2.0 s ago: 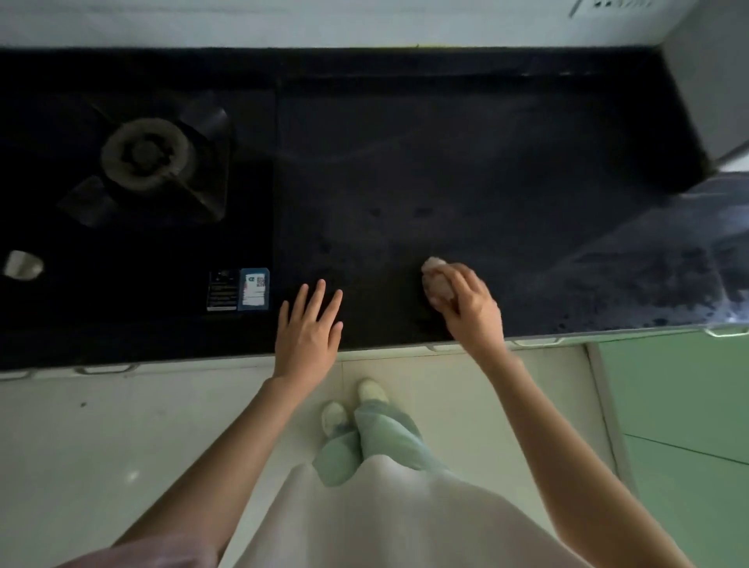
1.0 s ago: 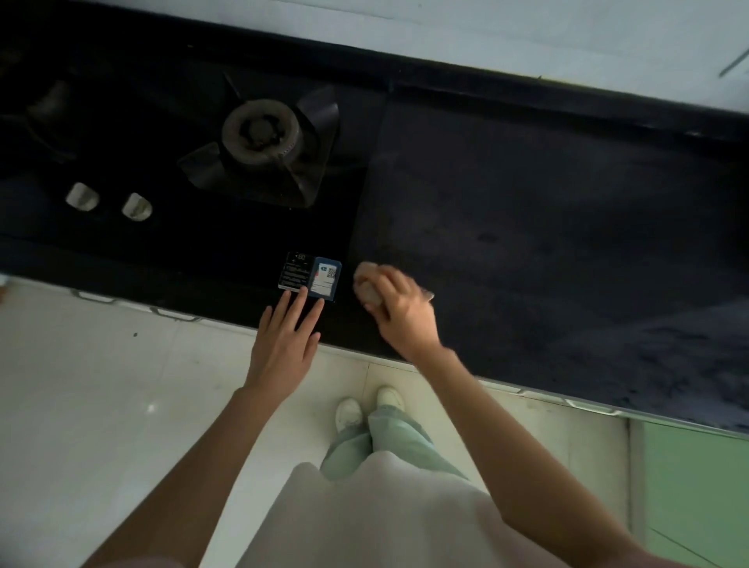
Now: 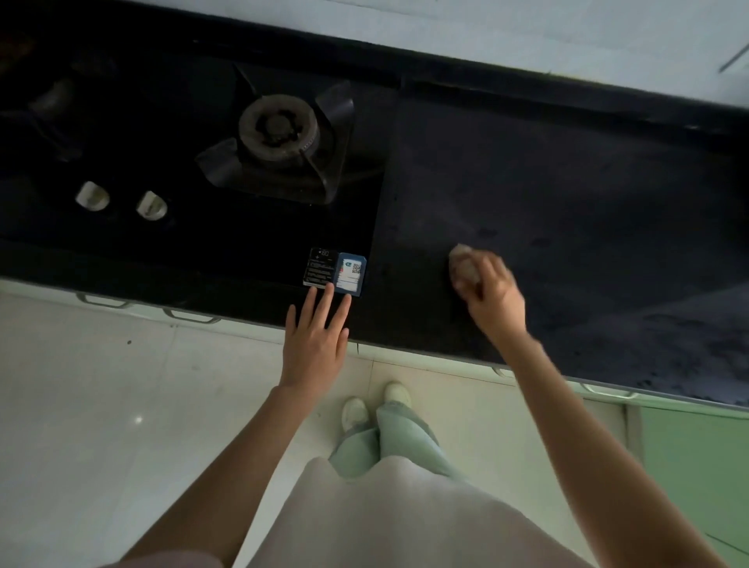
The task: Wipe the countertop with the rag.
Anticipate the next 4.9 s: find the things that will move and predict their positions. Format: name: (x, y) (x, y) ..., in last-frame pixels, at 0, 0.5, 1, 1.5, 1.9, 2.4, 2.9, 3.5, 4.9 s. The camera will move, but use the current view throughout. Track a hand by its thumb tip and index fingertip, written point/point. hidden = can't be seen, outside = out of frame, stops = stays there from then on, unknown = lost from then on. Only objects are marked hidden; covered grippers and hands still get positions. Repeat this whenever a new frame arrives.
crumpled beige rag: (465, 267) (421, 285) (394, 218) (416, 143) (411, 212) (404, 133) (410, 111) (397, 245) (463, 315)
left hand: (342, 333)/(342, 300) (345, 329)/(342, 298) (360, 277)/(355, 252) (365, 279)/(358, 261) (366, 279)/(358, 260) (365, 280)/(359, 260) (362, 279)/(357, 260) (352, 281)/(350, 260) (320, 321)/(334, 290)
right hand: (461, 285)/(466, 257) (426, 300)/(418, 273) (399, 237)/(392, 206) (417, 156)/(412, 130) (419, 224)/(407, 199) (410, 152)/(403, 125) (409, 125)/(403, 99) (400, 262)/(390, 233) (453, 333)/(468, 307)

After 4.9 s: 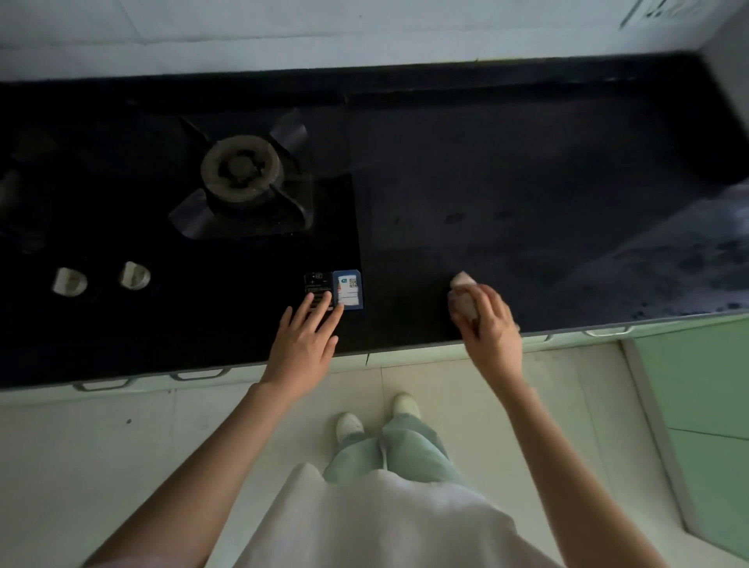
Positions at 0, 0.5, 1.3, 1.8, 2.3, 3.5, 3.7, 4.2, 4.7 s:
crumpled beige rag: (463, 299) (410, 283) (398, 315) (445, 300) (334, 405) outside outside outside outside
left hand: (331, 342)/(336, 308) (331, 338)/(336, 306) (332, 345)/(334, 310) (325, 353)/(318, 319) (238, 505)/(207, 473) outside outside outside outside
right hand: (458, 318)/(466, 290) (410, 304)/(412, 274) (395, 333)/(396, 304) (438, 318)/(442, 283) (332, 427)/(312, 382) outside outside outside outside

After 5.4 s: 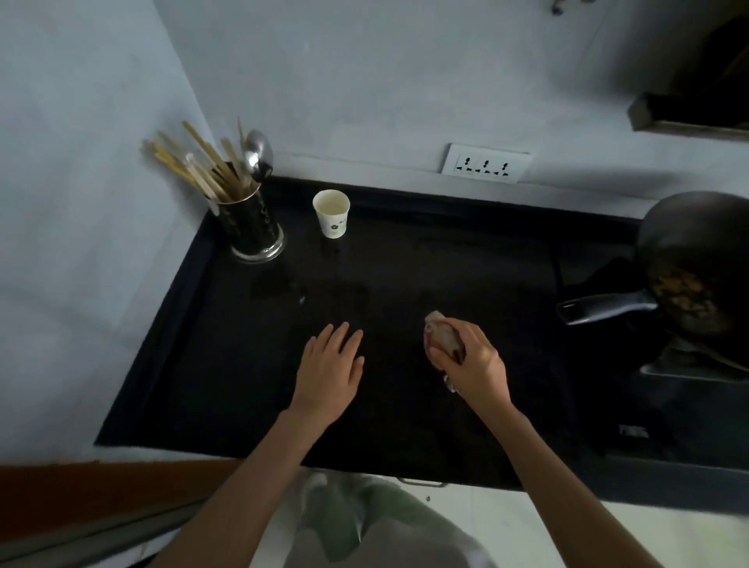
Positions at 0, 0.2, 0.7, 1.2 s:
crumpled beige rag: (442, 340) (443, 315) (447, 237) (430, 226)
left hand: (360, 355)/(359, 327) (356, 331)/(359, 306) (353, 279)/(358, 257) (363, 271)/(366, 250)
right hand: (433, 353)/(445, 322) (432, 326)/(449, 299) (437, 245)/(456, 225) (419, 236)/(438, 215)

